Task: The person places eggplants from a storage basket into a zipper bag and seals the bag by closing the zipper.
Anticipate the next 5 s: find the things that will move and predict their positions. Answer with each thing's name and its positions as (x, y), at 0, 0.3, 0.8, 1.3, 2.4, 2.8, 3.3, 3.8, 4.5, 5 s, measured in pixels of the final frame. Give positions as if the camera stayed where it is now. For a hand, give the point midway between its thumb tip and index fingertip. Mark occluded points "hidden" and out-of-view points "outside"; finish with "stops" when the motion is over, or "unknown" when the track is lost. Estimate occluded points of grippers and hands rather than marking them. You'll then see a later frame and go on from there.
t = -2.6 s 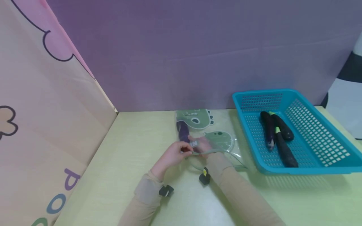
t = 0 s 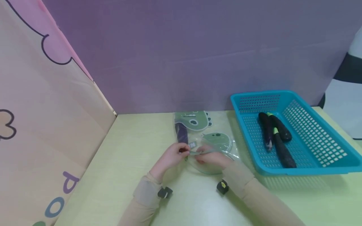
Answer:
right hand: (196, 157) (200, 159) (206, 162) (207, 165) (208, 166) (209, 163) (216, 154) (229, 143) (249, 121) (257, 116)

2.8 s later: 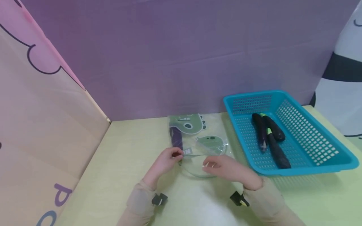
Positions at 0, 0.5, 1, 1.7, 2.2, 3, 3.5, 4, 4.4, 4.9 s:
right hand: (203, 167) (211, 157) (223, 146) (242, 123) (251, 117) (263, 120) (266, 124) (266, 125) stops

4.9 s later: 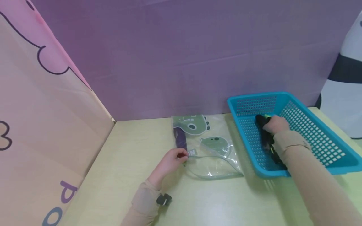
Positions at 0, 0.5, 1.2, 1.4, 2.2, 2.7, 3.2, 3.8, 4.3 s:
dark eggplant with pale purple stem: (264, 132) (262, 132) (259, 133) (258, 133) (257, 133) (256, 134) (255, 133) (256, 129) (255, 126)
right hand: (269, 129) (266, 129) (261, 130) (261, 129) (257, 132) (256, 133) (256, 131) (257, 126) (256, 123)

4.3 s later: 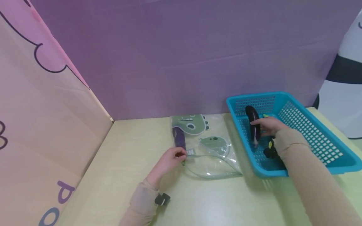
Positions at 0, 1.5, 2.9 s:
dark eggplant with pale purple stem: (255, 126) (253, 115) (256, 107)
right hand: (254, 122) (252, 112) (258, 103)

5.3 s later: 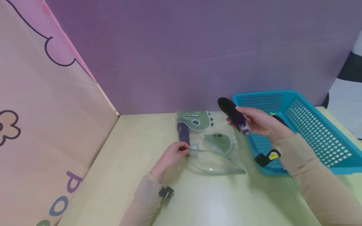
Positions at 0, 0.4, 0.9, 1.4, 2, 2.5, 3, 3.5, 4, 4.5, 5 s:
dark eggplant with pale purple stem: (234, 116) (232, 123) (227, 128) (223, 134) (214, 147) (209, 160) (212, 169) (212, 172) (211, 171) (210, 166) (209, 163)
right hand: (234, 109) (231, 116) (227, 119) (222, 124) (213, 134) (209, 147) (210, 155) (209, 159) (209, 160) (209, 158) (209, 155)

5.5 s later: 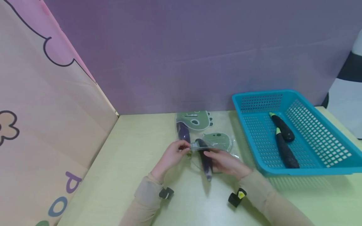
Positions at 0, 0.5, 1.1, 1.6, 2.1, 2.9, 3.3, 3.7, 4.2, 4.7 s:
dark eggplant with pale purple stem: (205, 158) (201, 155) (199, 153) (197, 150) (196, 148) (194, 147) stops
right hand: (206, 150) (201, 149) (198, 149) (197, 145) (196, 145) (197, 143) (194, 140) (193, 141) (195, 139) (194, 137)

